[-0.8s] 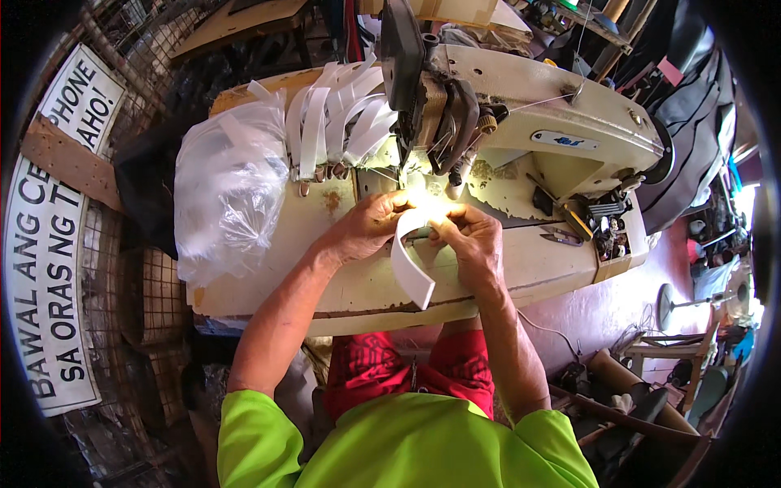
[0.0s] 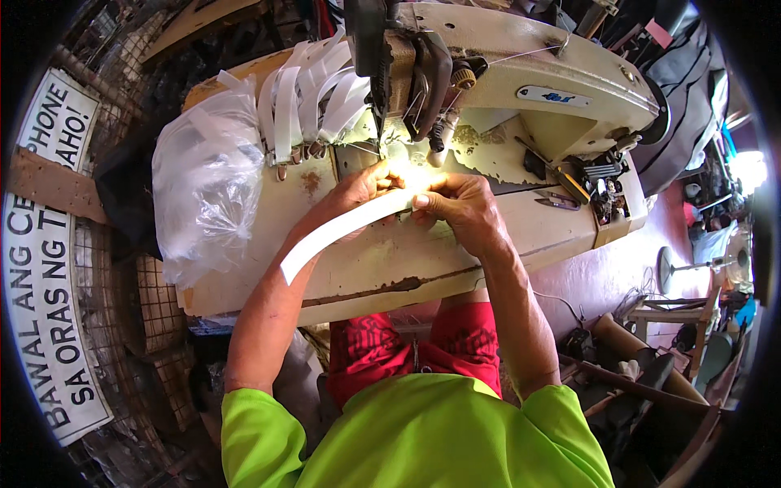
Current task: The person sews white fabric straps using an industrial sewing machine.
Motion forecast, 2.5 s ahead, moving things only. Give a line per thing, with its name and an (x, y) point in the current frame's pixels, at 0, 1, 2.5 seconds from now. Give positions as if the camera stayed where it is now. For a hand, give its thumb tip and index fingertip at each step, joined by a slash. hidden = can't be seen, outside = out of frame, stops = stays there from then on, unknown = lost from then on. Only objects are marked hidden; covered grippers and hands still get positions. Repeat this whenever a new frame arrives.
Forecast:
white fabric strap: (343, 224) (373, 221) (460, 217)
left hand: (404, 195)/(412, 181) (408, 196)/(413, 185) (401, 196)/(396, 193)
right hand: (418, 199)/(414, 198) (418, 200)/(412, 193) (415, 224)/(408, 202)

